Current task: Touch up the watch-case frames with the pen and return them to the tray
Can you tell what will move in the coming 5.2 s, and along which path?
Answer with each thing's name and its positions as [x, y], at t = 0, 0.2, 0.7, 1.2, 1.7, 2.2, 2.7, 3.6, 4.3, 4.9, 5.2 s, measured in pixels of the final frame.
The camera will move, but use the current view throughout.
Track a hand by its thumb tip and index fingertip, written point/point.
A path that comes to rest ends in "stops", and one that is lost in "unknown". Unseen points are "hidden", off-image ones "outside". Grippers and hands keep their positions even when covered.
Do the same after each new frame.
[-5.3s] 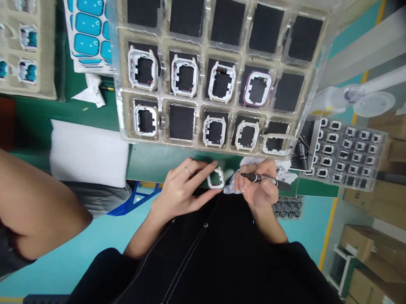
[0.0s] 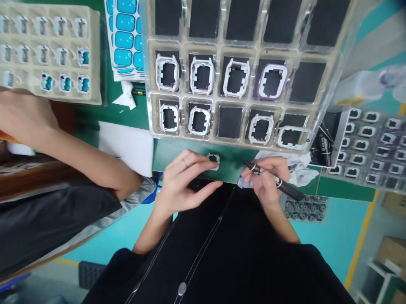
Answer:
white watch-case frame: [214, 161] [213, 163] [227, 160] stops
black touch-up pen: [274, 181] [266, 183] [259, 184] [256, 182] [257, 183] [255, 184] [256, 184] [258, 181] [257, 181] [259, 180] [266, 186]
left hand: [219, 181]/[217, 163] [214, 172]/[213, 150] [228, 165]/[230, 154] [230, 164]/[230, 154] [230, 164]/[231, 155] [231, 165]/[232, 156] [231, 166]/[232, 156] [234, 170]/[230, 154] [232, 168]/[232, 155] [234, 169]/[231, 155] [237, 174]/[230, 153]
right hand: [259, 172]/[259, 165] [246, 174]/[252, 166] [237, 168]/[240, 171] [237, 167]/[238, 168] [237, 167]/[239, 167] [237, 165]/[238, 168] [237, 166]/[237, 170] [239, 165]/[241, 170] [239, 164]/[240, 168] [240, 163]/[242, 170] [246, 169]/[247, 172]

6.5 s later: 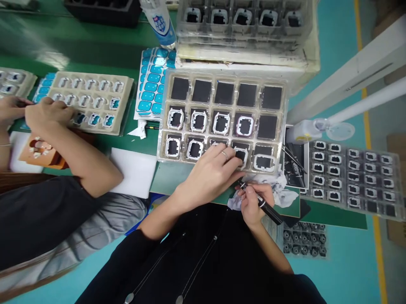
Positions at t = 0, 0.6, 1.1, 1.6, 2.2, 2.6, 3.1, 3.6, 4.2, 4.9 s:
white watch-case frame: [240, 155] [207, 180] [210, 182] [219, 183] [220, 184] [220, 183] [220, 183] [220, 184] [220, 183] [221, 188]
black touch-up pen: [261, 202] [260, 201] [252, 201] [242, 201] [242, 200] [243, 198] [242, 199] [244, 197] [246, 200] [280, 234]
left hand: [245, 170]/[239, 168] [213, 187]/[207, 174] [214, 188]/[209, 172] [222, 187]/[221, 177] [223, 188]/[222, 177] [223, 188]/[222, 177] [222, 188]/[221, 177] [223, 189]/[221, 177] [226, 192]/[220, 176] [225, 200]/[222, 181]
right hand: [247, 187]/[249, 189] [247, 186]/[250, 189] [236, 187]/[240, 187] [227, 187]/[226, 188] [227, 186]/[227, 187] [226, 183]/[225, 187] [226, 183]/[225, 187] [227, 182]/[229, 190] [228, 182]/[230, 189] [265, 219]/[263, 210]

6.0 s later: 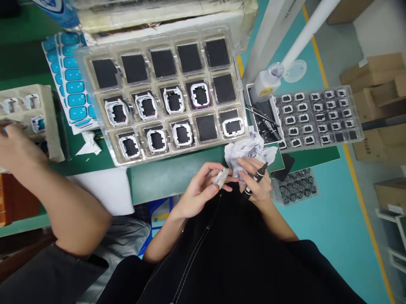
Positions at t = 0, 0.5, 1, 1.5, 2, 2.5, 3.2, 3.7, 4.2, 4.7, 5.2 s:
white watch-case frame: [220, 177] [219, 167] [232, 175] [231, 189] [244, 180] [247, 186] [247, 182] [256, 180] [263, 196] [253, 178] [261, 191]
black touch-up pen: [254, 182] [279, 169] [277, 175] [271, 187] [283, 177] [288, 170] [285, 177] [301, 170] [292, 174] [280, 167] [286, 159]
stained white cloth: [249, 155] [249, 147] [251, 148] [251, 154] [256, 152] [263, 149] [258, 150] [272, 146] [259, 155] [256, 148] [257, 150]
left hand: [220, 188]/[225, 171] [220, 174]/[221, 163] [235, 189]/[233, 166] [232, 214]/[234, 176] [246, 202]/[248, 169] [252, 211]/[253, 173] [253, 206]/[250, 169] [261, 201]/[261, 168] [271, 232]/[273, 183] [257, 201]/[255, 165] [269, 220]/[270, 179]
right hand: [240, 180]/[236, 179] [262, 155]/[273, 157] [256, 170]/[269, 171] [248, 178]/[249, 183] [262, 164]/[276, 166] [273, 164]/[277, 161] [261, 169]/[266, 175] [270, 161]/[291, 160] [265, 173]/[263, 170] [253, 172]/[261, 163] [268, 160]/[271, 156]

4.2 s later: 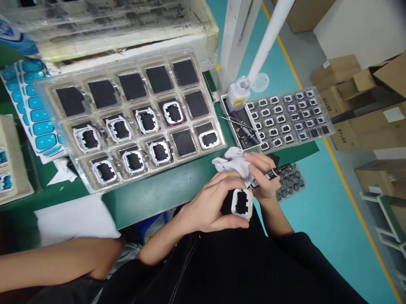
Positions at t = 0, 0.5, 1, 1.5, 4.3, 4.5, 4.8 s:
white watch-case frame: [242, 203] [233, 186] [242, 197] [221, 180] [229, 182] [223, 179] [219, 178]
black touch-up pen: [269, 176] [258, 171] [262, 163] [272, 153] hidden [284, 108] [263, 159]
stained white cloth: [235, 164] [229, 160] [231, 161] [242, 157] hidden [256, 130] [241, 153]
left hand: [252, 238]/[250, 189] [237, 208]/[234, 173] [250, 225]/[248, 184] [226, 201]/[225, 169] [235, 198]/[234, 171] [230, 195]/[227, 168] [223, 194]/[222, 167]
right hand: [246, 177]/[243, 175] [235, 179]/[240, 170] [246, 165]/[249, 162] [257, 150]/[267, 142] unknown

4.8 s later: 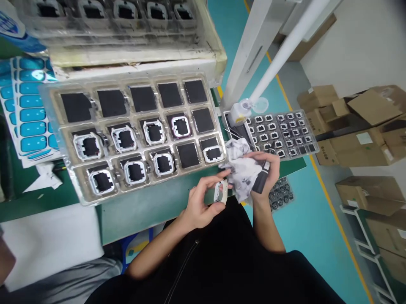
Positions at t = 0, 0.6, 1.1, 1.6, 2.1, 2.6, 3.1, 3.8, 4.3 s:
white watch-case frame: [220, 192] [230, 206] [234, 210] [225, 200] [215, 182] [213, 181] [212, 182] [212, 181] [214, 184]
black touch-up pen: [262, 176] [260, 187] [261, 188] [261, 180] [257, 182] [236, 186] [235, 184] [243, 182] [234, 184]
stained white cloth: [242, 168] [236, 167] [238, 169] [237, 172] [236, 176] [227, 178] [226, 178] [229, 178] [225, 177]
left hand: [224, 209]/[223, 181] [239, 231]/[232, 191] [244, 235]/[239, 196] [234, 221]/[226, 186] [225, 193]/[214, 174] [218, 187]/[214, 174] [214, 184]/[217, 175] [223, 191]/[211, 173] [223, 192]/[215, 175]
right hand: [252, 163]/[256, 160] [242, 184]/[247, 179] [249, 187]/[255, 186] [250, 174]/[255, 178] [240, 179]/[248, 180] [215, 184]/[229, 190] [214, 180]/[229, 187] [223, 176]/[235, 184] [216, 172]/[229, 181]

